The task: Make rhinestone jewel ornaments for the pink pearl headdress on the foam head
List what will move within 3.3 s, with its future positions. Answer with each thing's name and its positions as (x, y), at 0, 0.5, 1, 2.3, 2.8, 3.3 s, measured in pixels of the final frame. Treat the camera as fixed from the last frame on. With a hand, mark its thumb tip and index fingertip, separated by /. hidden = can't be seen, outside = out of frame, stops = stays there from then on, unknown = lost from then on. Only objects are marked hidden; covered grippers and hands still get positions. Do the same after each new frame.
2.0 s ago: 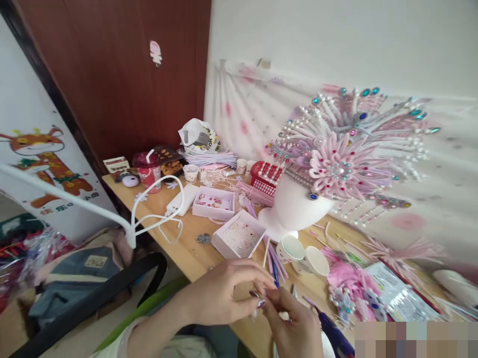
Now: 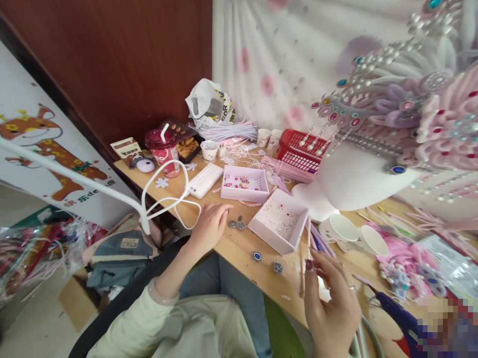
left hand: (224, 212)/(233, 208) (230, 221)/(234, 223) (237, 228)/(239, 220) unknown
right hand: (312, 267)/(307, 258) (312, 269)/(311, 268) (313, 270)/(316, 261) unknown

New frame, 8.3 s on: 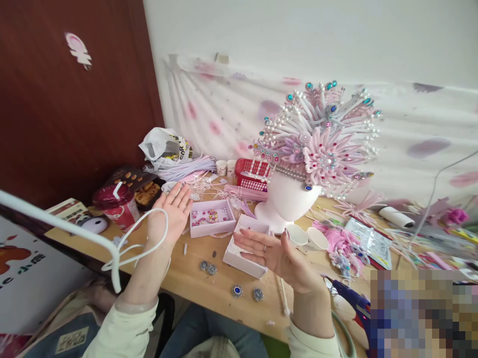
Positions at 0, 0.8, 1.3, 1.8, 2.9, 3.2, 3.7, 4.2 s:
left hand: (166, 192)/(180, 183) (182, 196)/(187, 190) (197, 199)/(198, 197) (157, 194)/(177, 193) (178, 200)/(189, 199) (179, 198)/(190, 196) (180, 197)/(186, 196) (205, 204)/(205, 202)
right hand: (282, 230)/(243, 233) (296, 238)/(295, 245) (331, 238)/(326, 225) (172, 317)/(184, 299) outside (192, 335)/(182, 351) (225, 284)/(214, 275) (271, 260)/(269, 269)

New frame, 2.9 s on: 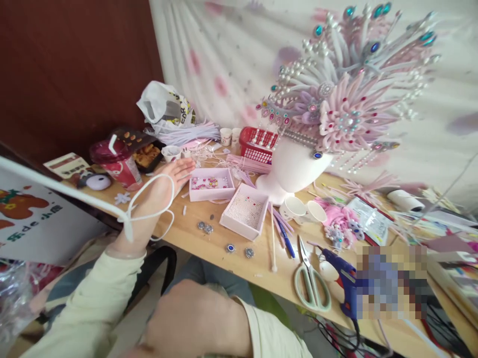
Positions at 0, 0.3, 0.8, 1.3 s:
left hand: (175, 163)/(186, 162) (176, 161)/(188, 160) (177, 160)/(184, 160) (203, 170)/(204, 169)
right hand: outside/(136, 331) (182, 278)/(174, 289) (218, 242)/(209, 235) (265, 225)/(262, 233)

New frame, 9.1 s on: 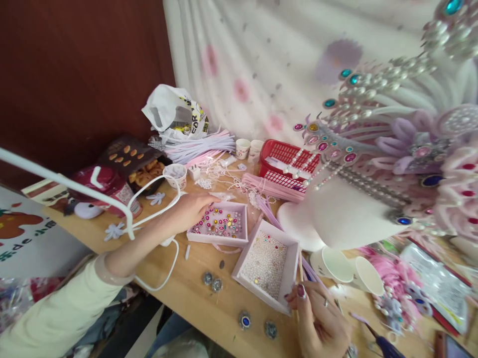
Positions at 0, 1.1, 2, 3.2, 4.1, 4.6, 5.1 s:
round silver filigree jewel setting: (217, 284) (217, 284) (217, 287) (227, 301) stops
small pale pink rhinestone: hidden (223, 256) hidden hidden (229, 296) stops
left hand: (206, 204)/(221, 202) (222, 249)/(227, 252) (217, 284)/(227, 280) (229, 298)/(230, 302) (212, 243)/(219, 240) (226, 226)/(229, 229) (227, 295)/(231, 300)
right hand: (298, 294)/(292, 308) (306, 304)/(296, 315) (286, 351)/(279, 344) (272, 338)/(269, 320) (299, 355)/(294, 345) (307, 332)/(306, 335) (307, 355)/(306, 353)

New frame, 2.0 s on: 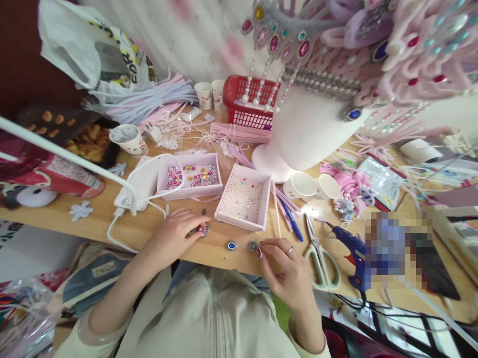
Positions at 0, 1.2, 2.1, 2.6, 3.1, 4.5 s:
round silver filigree jewel setting: (204, 230) (214, 237) stops
left hand: (202, 227)/(210, 222) (213, 234)/(217, 237) (181, 191)/(190, 189) (196, 175)/(201, 178) (213, 233)/(218, 236) unknown
right hand: (264, 253)/(258, 251) (254, 250)/(250, 239) (272, 252)/(266, 246) (276, 235)/(273, 236) (276, 249)/(272, 246) (290, 241)/(290, 242)

